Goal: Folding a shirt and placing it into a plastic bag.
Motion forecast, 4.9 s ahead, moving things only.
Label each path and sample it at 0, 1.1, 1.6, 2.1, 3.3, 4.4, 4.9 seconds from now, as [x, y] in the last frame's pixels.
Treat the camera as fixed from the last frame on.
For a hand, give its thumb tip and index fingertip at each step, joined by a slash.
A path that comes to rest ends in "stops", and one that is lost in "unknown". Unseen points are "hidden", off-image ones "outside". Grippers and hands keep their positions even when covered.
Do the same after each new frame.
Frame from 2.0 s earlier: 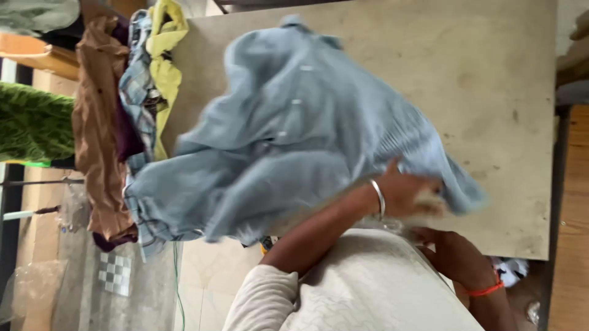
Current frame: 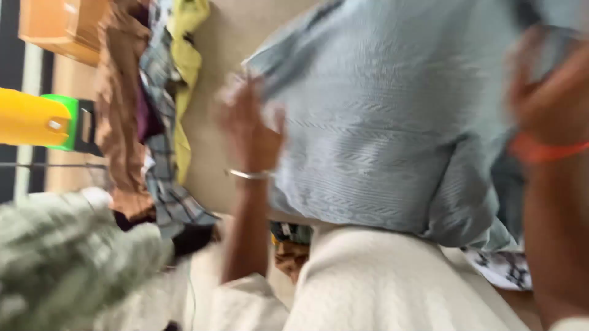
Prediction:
light blue cable-knit shirt: [405, 115] [397, 112] [390, 134] [391, 133] [397, 137] [389, 135] [402, 138]
left hand: [283, 116]/[257, 85] [312, 137]/[285, 117] [301, 164]/[278, 143] [303, 161]/[280, 140] stops
right hand: [454, 98]/[486, 53] [476, 135]/[481, 123] [453, 279]/[447, 253] [457, 246]/[455, 230] [452, 258]/[460, 252] [445, 257]/[458, 254] [445, 260]/[457, 257]

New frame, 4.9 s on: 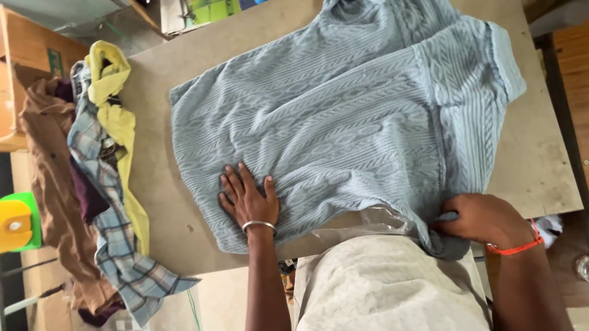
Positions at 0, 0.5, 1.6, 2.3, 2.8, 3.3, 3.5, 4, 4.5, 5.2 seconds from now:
light blue cable-knit shirt: [350, 124] [352, 122] [342, 127] [334, 130] [345, 135] [351, 123] [349, 111] [362, 101] [368, 131] [370, 127]
left hand: [269, 178]/[239, 165] [267, 179]/[237, 166] [369, 252]/[371, 254] [362, 253]/[366, 254] [268, 175]/[246, 159] [242, 168]/[215, 157] [246, 155]/[219, 139] [242, 126]/[218, 109] [244, 168]/[220, 152] [241, 179]/[222, 156]
right hand: [435, 228]/[447, 221] [430, 221]/[453, 220] [433, 217]/[441, 213] [438, 204]/[440, 200] [491, 203]/[490, 194] [494, 175]/[521, 147] [428, 91]/[449, 57] [453, 99]/[477, 66] [456, 127]/[477, 96] [459, 138]/[482, 107]

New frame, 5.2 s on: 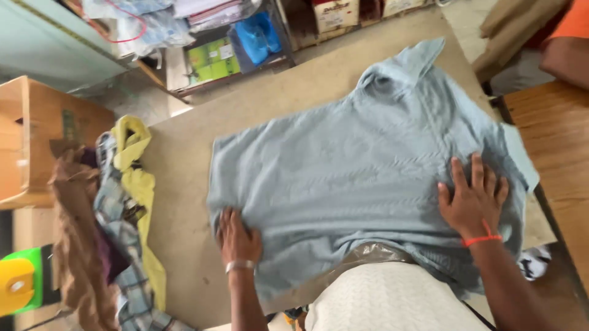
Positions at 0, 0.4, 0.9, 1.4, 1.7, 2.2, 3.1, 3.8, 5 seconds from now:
light blue cable-knit shirt: [364, 179] [364, 183] [354, 156] [358, 162] [362, 167] [366, 170] [360, 155] [354, 152] [351, 142]
left hand: [250, 229]/[232, 209] [270, 215]/[246, 201] [272, 152]/[246, 136] [271, 169]/[247, 155] [272, 178]/[248, 164] [273, 179]/[248, 165] [262, 201]/[230, 189] [279, 241]/[249, 222] [247, 160]/[225, 148]
right hand: [438, 186]/[452, 161] [414, 183]/[430, 155] [393, 138]/[404, 113] [399, 153]/[408, 128] [401, 161]/[412, 135] [397, 90]/[418, 50] [419, 175]/[442, 144] [421, 213]/[437, 184] [414, 128]/[434, 101]

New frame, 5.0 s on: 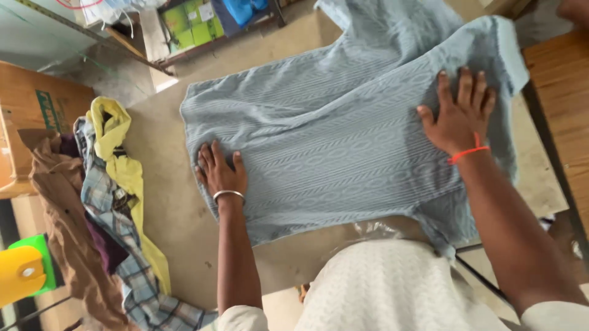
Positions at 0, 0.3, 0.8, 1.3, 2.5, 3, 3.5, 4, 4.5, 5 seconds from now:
light blue cable-knit shirt: [350, 133] [350, 146] [347, 154] [353, 157] [351, 118] [339, 131] [340, 130] [342, 126] [340, 123] [332, 117]
left hand: [238, 158]/[213, 146] [241, 182]/[216, 169] [243, 202]/[216, 190] [239, 178]/[206, 167] [296, 233]/[292, 220] [404, 241]/[410, 232] [436, 267]/[463, 227] [440, 241]/[448, 235] [425, 208]/[435, 196] [400, 184]/[384, 157]
right hand: [420, 113]/[442, 81] [440, 148]/[463, 118] [445, 158]/[465, 129] [452, 147]/[473, 117] [497, 243]/[523, 241] [488, 271]/[486, 273] [529, 232]/[516, 233] [518, 224]/[505, 231] [534, 179]/[514, 195] [450, 167]/[468, 144]

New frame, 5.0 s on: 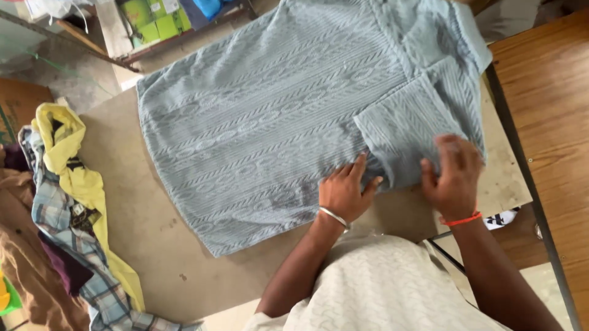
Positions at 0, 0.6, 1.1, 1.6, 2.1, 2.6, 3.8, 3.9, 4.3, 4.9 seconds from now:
light blue cable-knit shirt: [308, 112] [308, 112] [308, 115] [306, 115] [305, 115] [303, 116] [313, 119] [310, 119] [319, 123] [313, 123]
left hand: [380, 178]/[363, 151] [376, 171]/[380, 143] [380, 159]/[366, 136] [364, 153]/[361, 144] [356, 138]/[332, 118] [355, 119]/[330, 97] [234, 216]/[224, 215] [229, 228]/[210, 231] [234, 249]/[206, 244] [245, 259]/[243, 255]
right hand: [427, 158]/[445, 134] [458, 137]/[457, 131] [442, 124]/[459, 103] [452, 102]/[452, 95] [429, 130]/[459, 100] [424, 136]/[449, 106] [470, 132]/[504, 111] [470, 132]/[497, 115] [463, 143]/[503, 125] [454, 155]/[473, 127]

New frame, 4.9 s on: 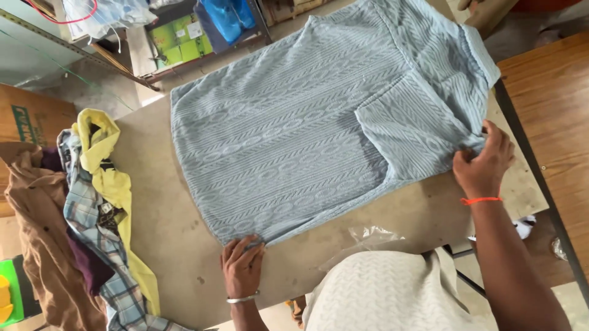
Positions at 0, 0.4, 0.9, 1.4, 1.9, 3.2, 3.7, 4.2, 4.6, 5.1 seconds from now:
light blue cable-knit shirt: [331, 118] [331, 131] [332, 136] [335, 134] [339, 137] [343, 137] [347, 136] [344, 135] [339, 135] [338, 125]
left hand: [261, 248]/[259, 243] [260, 263]/[259, 258] [262, 261]/[257, 256] [261, 262]/[257, 258] [262, 255]/[253, 242] [288, 228]/[272, 210] [289, 228]/[273, 210] [287, 228]/[271, 210] [274, 218]/[264, 206] [292, 26]/[286, 25]
right hand: [467, 151]/[486, 123] [473, 169]/[487, 139] [475, 180]/[486, 151] [478, 181]/[487, 156] [446, 146]/[464, 120] [377, 155]/[386, 130] [373, 161]/[378, 136] [398, 153]/[413, 118] [472, 160]/[506, 131] [462, 153]/[484, 134]

